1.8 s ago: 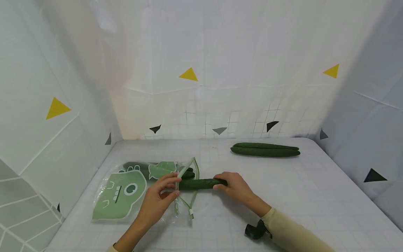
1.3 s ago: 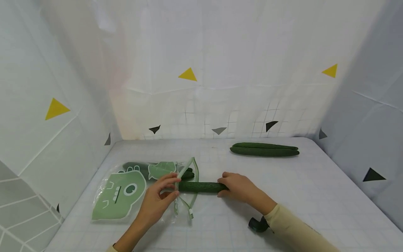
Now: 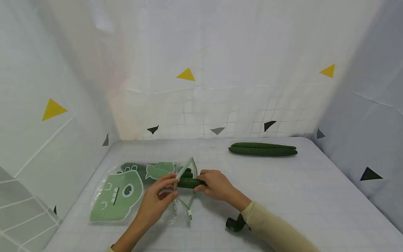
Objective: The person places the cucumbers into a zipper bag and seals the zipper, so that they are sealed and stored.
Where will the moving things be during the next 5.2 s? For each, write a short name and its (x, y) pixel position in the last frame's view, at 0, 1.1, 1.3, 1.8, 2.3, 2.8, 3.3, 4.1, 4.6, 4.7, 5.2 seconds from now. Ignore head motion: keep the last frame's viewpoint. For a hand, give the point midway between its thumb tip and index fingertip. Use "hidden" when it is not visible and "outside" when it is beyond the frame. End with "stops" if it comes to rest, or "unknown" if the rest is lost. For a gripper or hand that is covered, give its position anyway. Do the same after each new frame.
dark green cucumber: (175, 181) (158, 180) (157, 180) (158, 180) (158, 180) (157, 179) stops
right hand: (200, 188) (185, 187) (183, 186) (192, 186) (194, 186) (191, 180) (191, 181) (191, 177) (227, 160) (237, 156) (274, 148)

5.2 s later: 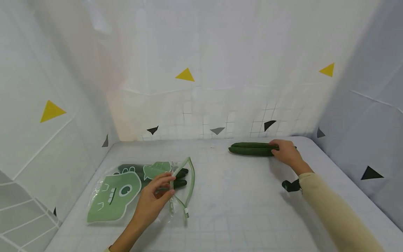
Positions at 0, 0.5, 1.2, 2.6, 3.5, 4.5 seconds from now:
dark green cucumber: (263, 152) (262, 152) (263, 153) (255, 158) (233, 173) (208, 183)
right hand: (275, 148) (290, 152) (291, 156) (283, 161) (262, 173) (239, 182)

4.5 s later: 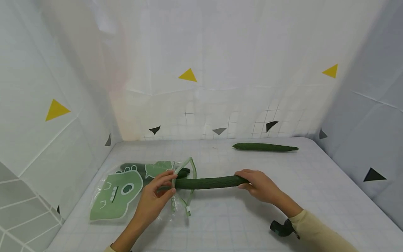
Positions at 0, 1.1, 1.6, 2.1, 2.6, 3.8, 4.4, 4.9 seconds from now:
dark green cucumber: (210, 183) (186, 191) (172, 191) (171, 192) (171, 192) (158, 189) (153, 188) (152, 188)
right hand: (240, 182) (213, 189) (200, 190) (201, 193) (205, 198) (185, 193) (184, 191) (198, 183)

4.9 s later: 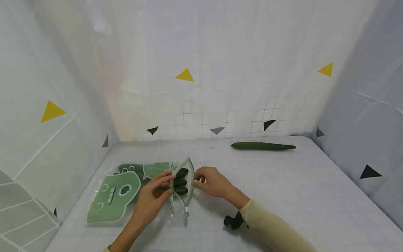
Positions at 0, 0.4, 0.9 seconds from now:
right hand: (197, 183) (234, 162) (275, 144)

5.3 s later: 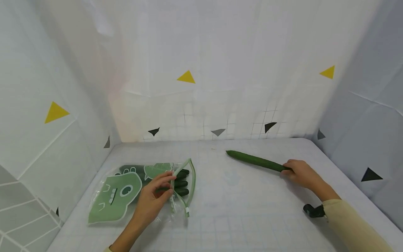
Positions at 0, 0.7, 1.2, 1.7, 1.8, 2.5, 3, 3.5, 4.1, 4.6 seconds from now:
dark green cucumber: (261, 162) (249, 161) (231, 170) (216, 177) (212, 178) (195, 187) (184, 191) (171, 194) (156, 197) (151, 198)
right hand: (286, 172) (278, 168) (263, 174) (250, 179) (248, 180) (228, 186) (216, 192) (201, 194) (183, 194) (179, 192)

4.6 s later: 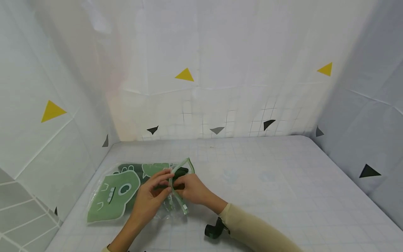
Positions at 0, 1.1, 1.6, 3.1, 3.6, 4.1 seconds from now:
left hand: (177, 182) (180, 184) (185, 189) (191, 204) (187, 223) (187, 222)
right hand: (177, 191) (190, 199) (192, 193) (194, 216) (190, 214) (191, 210)

